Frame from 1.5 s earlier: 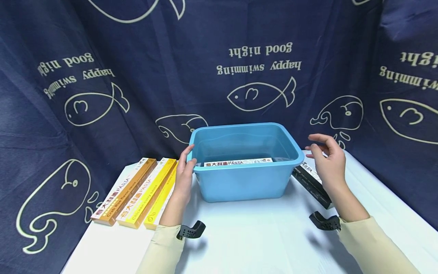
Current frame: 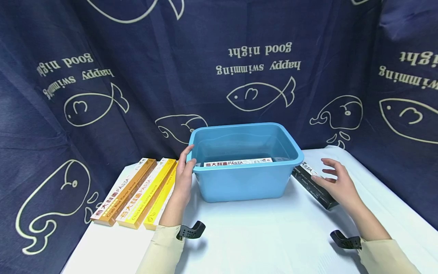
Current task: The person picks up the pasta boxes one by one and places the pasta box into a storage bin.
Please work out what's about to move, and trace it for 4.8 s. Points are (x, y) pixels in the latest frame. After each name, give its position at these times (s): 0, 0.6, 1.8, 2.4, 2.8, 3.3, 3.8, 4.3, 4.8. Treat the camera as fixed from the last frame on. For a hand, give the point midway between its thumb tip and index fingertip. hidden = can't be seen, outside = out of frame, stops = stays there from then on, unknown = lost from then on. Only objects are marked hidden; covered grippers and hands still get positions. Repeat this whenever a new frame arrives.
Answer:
black and white pasta box: (313, 183) (313, 183) (313, 182) (313, 182) (313, 182) (317, 178) (322, 175) (323, 171) (324, 170)
right hand: (320, 168) (325, 177) (323, 191) (323, 192) (323, 192) (327, 187) (334, 180) (339, 175) (341, 174)

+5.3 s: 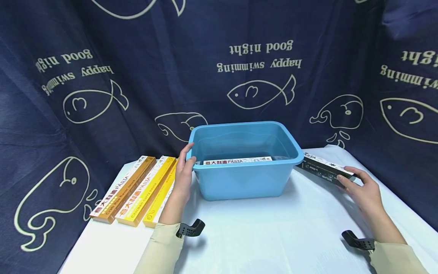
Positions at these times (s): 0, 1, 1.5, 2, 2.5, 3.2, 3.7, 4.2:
black and white pasta box: (324, 168) (329, 163) (331, 159) (333, 152) (335, 144) (335, 138) (333, 133) (331, 130)
right hand: (341, 173) (353, 161) (361, 159) (370, 154) (376, 148) (381, 144) (382, 140) (379, 139)

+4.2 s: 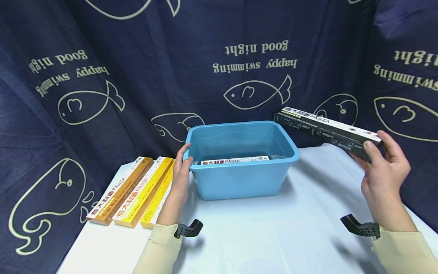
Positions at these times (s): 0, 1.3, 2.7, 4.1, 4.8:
black and white pasta box: (326, 129) (293, 141) (262, 149) (256, 153) (247, 155)
right hand: (373, 137) (342, 136) (302, 132) (280, 134) (271, 145)

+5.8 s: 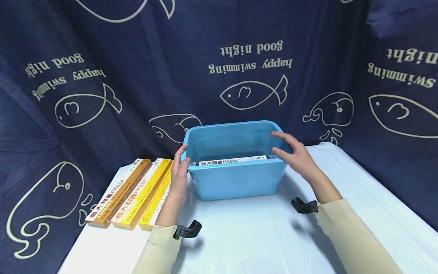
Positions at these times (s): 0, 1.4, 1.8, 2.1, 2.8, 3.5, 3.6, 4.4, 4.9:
left hand: (187, 152) (188, 150) (183, 149) (175, 153) (163, 175) (158, 191) (156, 193) (155, 204) (157, 210)
right hand: (273, 142) (289, 141) (290, 143) stops

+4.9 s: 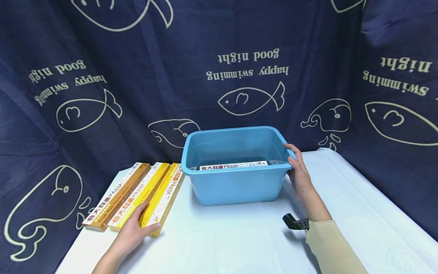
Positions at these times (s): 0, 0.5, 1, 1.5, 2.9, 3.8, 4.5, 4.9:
yellow and white pasta box: (163, 196) (161, 196) (161, 196) (161, 195) (157, 188) (155, 188) (153, 186) (149, 183)
left hand: (154, 214) (155, 218) (154, 218) (152, 218) (136, 205) (131, 202) (127, 202) (122, 200)

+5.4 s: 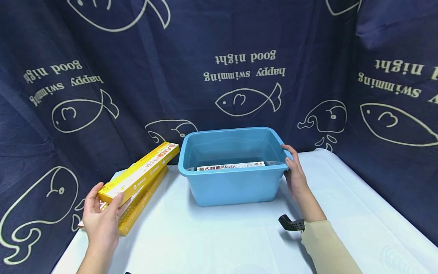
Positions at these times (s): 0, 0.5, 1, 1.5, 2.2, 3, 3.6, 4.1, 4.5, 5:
yellow and white pasta box: (142, 172) (140, 163) (144, 157) (152, 153) (168, 151) (180, 150) (191, 148) (202, 147) (206, 145) (212, 147)
left hand: (112, 188) (111, 181) (112, 174) (120, 170) (133, 164) (141, 156) (153, 148) (166, 142) (172, 139) (181, 137)

